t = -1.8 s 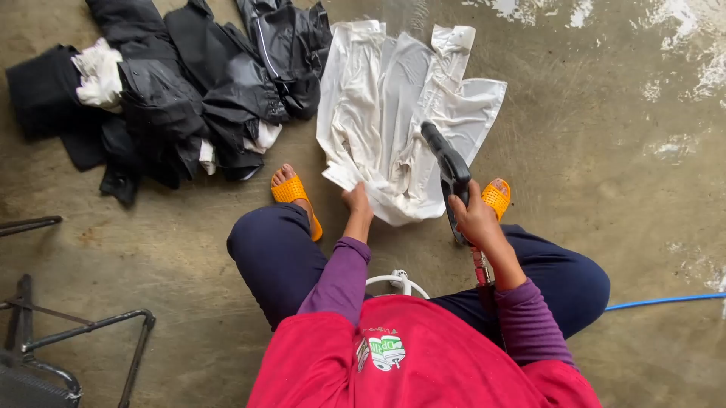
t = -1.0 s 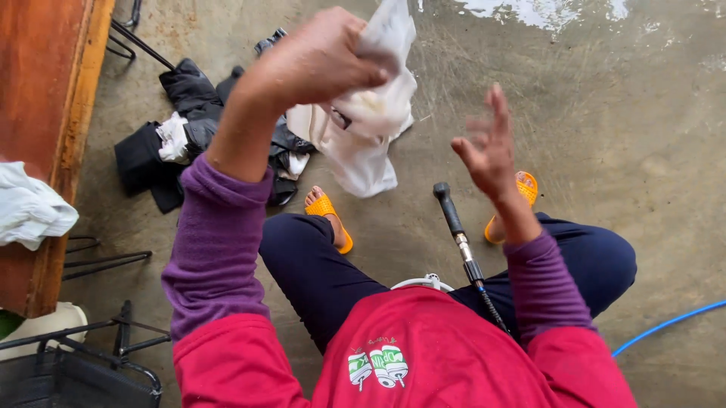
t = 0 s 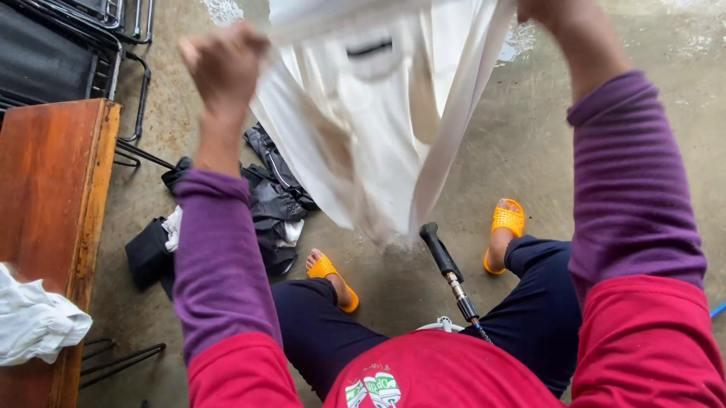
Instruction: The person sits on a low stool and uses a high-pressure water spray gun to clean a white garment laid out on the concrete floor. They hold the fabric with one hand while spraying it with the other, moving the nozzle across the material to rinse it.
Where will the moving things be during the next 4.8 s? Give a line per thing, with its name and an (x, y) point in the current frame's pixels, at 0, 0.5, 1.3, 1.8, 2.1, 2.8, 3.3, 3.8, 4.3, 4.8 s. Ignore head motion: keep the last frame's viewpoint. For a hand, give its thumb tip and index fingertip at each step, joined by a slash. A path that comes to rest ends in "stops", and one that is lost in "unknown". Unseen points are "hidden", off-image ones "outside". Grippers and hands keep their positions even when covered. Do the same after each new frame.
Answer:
white shirt: (380, 96) (383, 37) (395, 155) (397, 170) (399, 171) (398, 171) (401, 170) (409, 174) (406, 172) (403, 170)
black pressure spray gun: (444, 258) (444, 258) (433, 234) (493, 219) (493, 197) (459, 210) (456, 225) (403, 234) (377, 241) (367, 233)
left hand: (267, 54)/(273, 65) (264, 95)/(258, 101) (391, 233)/(394, 230) (443, 242)/(448, 231) (453, 246)/(453, 235) (451, 247)/(453, 240) (452, 250)/(453, 243) (463, 256)/(464, 246) (460, 251)/(461, 246) (434, 243)/(435, 235)

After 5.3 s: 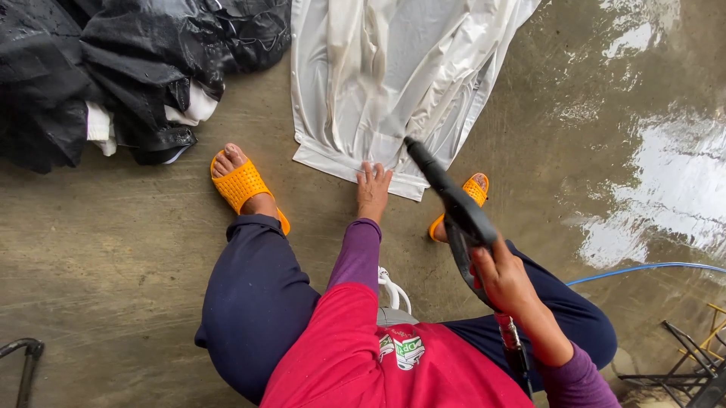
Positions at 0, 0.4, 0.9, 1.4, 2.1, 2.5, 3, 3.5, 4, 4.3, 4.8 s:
white shirt: (397, 77) (397, 77) (397, 88) (397, 94) (394, 100) (390, 102) (393, 104) (392, 96) (390, 90) stops
black pressure spray gun: (465, 215) (481, 233) (485, 267) (507, 265) (526, 254) (530, 241) (519, 257) (608, 176) (620, 160) (614, 145) (632, 105)
left hand: (384, 181)/(390, 174) (387, 182)/(387, 183) (389, 216)/(387, 209) (388, 219)/(388, 219) (403, 232)/(401, 229) (403, 232)/(399, 230) (400, 242)/(398, 232) (408, 231)/(405, 230) (407, 227)/(411, 221) stops
right hand: (473, 252)/(470, 250) (490, 265)/(489, 263) (499, 295)/(494, 292) (511, 296)/(506, 298) (528, 275)/(525, 276) (535, 261)/(531, 269) (523, 274)/(522, 279) (602, 205)/(594, 209) (618, 194)/(605, 201) (619, 161)/(607, 167) (635, 121)/(623, 127)

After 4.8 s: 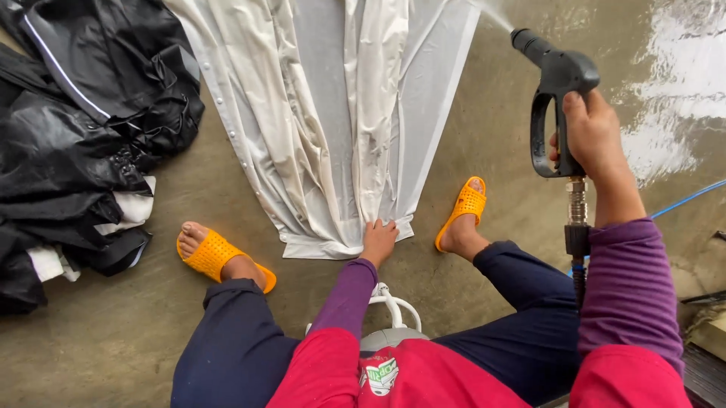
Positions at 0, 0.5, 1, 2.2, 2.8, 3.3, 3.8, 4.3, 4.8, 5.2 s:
white shirt: (337, 108) (337, 113) (339, 112) (350, 134) (359, 138) (352, 150) stops
black pressure spray gun: (564, 79) (524, 134) (492, 222) (452, 245) (422, 281) (399, 324) (367, 320) (344, 318) (400, 314) (421, 322)
left hand: (390, 239)/(395, 232) (391, 238)/(395, 233) (387, 235)/(387, 234) (379, 241)/(380, 246) (369, 253)/(369, 255) (300, 251)/(294, 214) (156, 286)/(149, 260) (123, 312)/(114, 285) (160, 270)/(162, 250) (318, 235)/(317, 227)
right hand: (571, 98)/(563, 104) (536, 155)/(533, 162) (497, 254)/(502, 250) (464, 282)/(469, 278) (439, 315)/(441, 279) (411, 349)/(412, 319) (383, 345)/(384, 310) (362, 347)/(364, 311) (408, 344)/(412, 308) (432, 344)/(434, 318)

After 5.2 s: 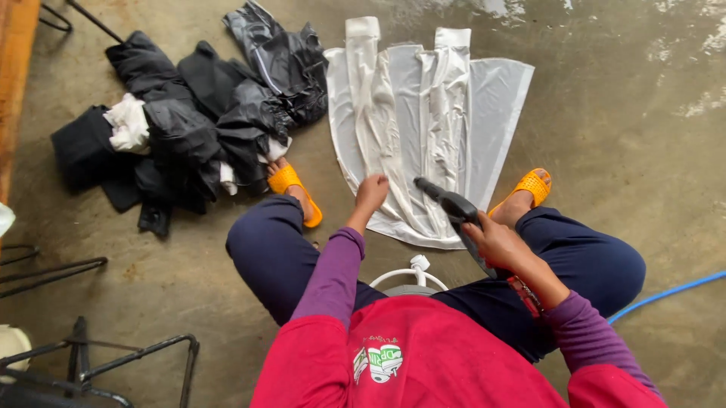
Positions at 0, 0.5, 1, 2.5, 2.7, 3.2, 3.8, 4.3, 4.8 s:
white shirt: (420, 130) (421, 128) (421, 132) (431, 127) (432, 127) (437, 128) (438, 128) (429, 124) (433, 126)
black pressure spray gun: (457, 209) (443, 119) (430, 147) (422, 166) (403, 135) (398, 112) (388, 107) (408, 96) (436, 110)
left hand: (387, 178)/(387, 176) (398, 200)/(402, 192) (418, 213)/(409, 195) (395, 180)/(387, 163) (398, 184)/(387, 165) (410, 195)/(404, 184) (413, 191)/(410, 191) (393, 148)/(376, 144) (399, 151)/(397, 129)
right hand: (464, 221)/(471, 215) (447, 139)/(457, 136) (439, 165)/(450, 162) (433, 180)/(440, 167) (413, 149)/(417, 136) (407, 125)/(415, 111) (395, 117)/(408, 109) (417, 115)/(427, 118) (448, 128)/(458, 132)

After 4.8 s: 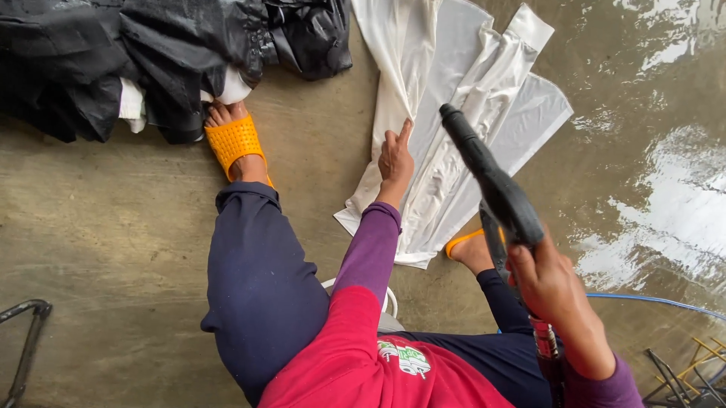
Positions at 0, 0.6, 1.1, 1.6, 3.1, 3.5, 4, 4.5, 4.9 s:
white shirt: (442, 125) (448, 124) (457, 132) (452, 122) (453, 121) (454, 124) (452, 129) (453, 131) (431, 124)
black pressure spray gun: (505, 201) (506, 179) (521, 213) (480, 197) (538, 223) (497, 212) (505, 197) (534, 195) (485, 217)
left hand: (398, 148)/(408, 120) (413, 122)/(399, 117) (422, 118)/(425, 107) (401, 125)/(409, 104) (407, 97)/(418, 76) (404, 108)/(410, 84) (404, 108)/(407, 90) (374, 85)/(372, 82) (378, 117)/(377, 106)
right hand: (514, 247)/(516, 246) (513, 228)/(521, 197) (532, 266)/(525, 265) (492, 239)/(500, 202) (541, 272)/(533, 276) (504, 252)/(510, 230) (511, 236)/(520, 212) (535, 240)/(535, 243) (498, 260)/(503, 225)

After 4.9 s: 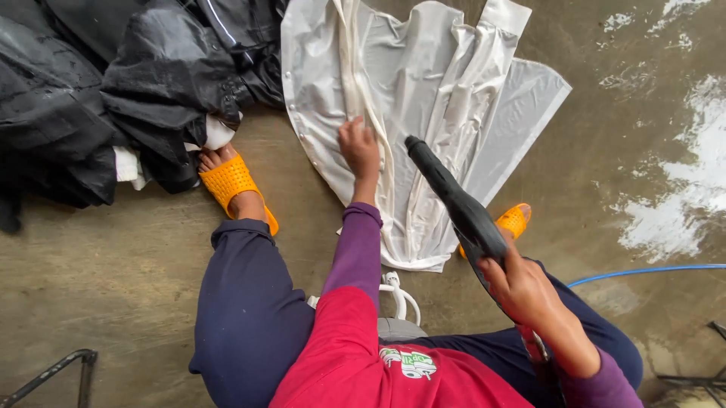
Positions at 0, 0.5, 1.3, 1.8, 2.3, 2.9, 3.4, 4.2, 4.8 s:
white shirt: (414, 127) (410, 127) (411, 127) (422, 134) (416, 131) (428, 140) (418, 139) (423, 139) (425, 138)
black pressure spray gun: (471, 221) (458, 239) (440, 272) (465, 251) (478, 199) (465, 210) (439, 239) (411, 236) (438, 205)
left hand: (360, 129)/(356, 118) (339, 145)/(340, 140) (341, 153)/(342, 150) (400, 195)/(406, 196) (383, 133)/(370, 108) (400, 183)/(391, 174) (327, 150)/(304, 129) (414, 186)/(410, 156) (409, 192)/(414, 167)
right hand: (488, 265)/(491, 227) (474, 282)/(480, 241) (453, 308)/(461, 276) (470, 283)/(479, 247) (483, 242)/(489, 219) (474, 251)/(483, 225) (454, 274)/(457, 241) (427, 275)/(434, 236) (471, 235)/(461, 189)

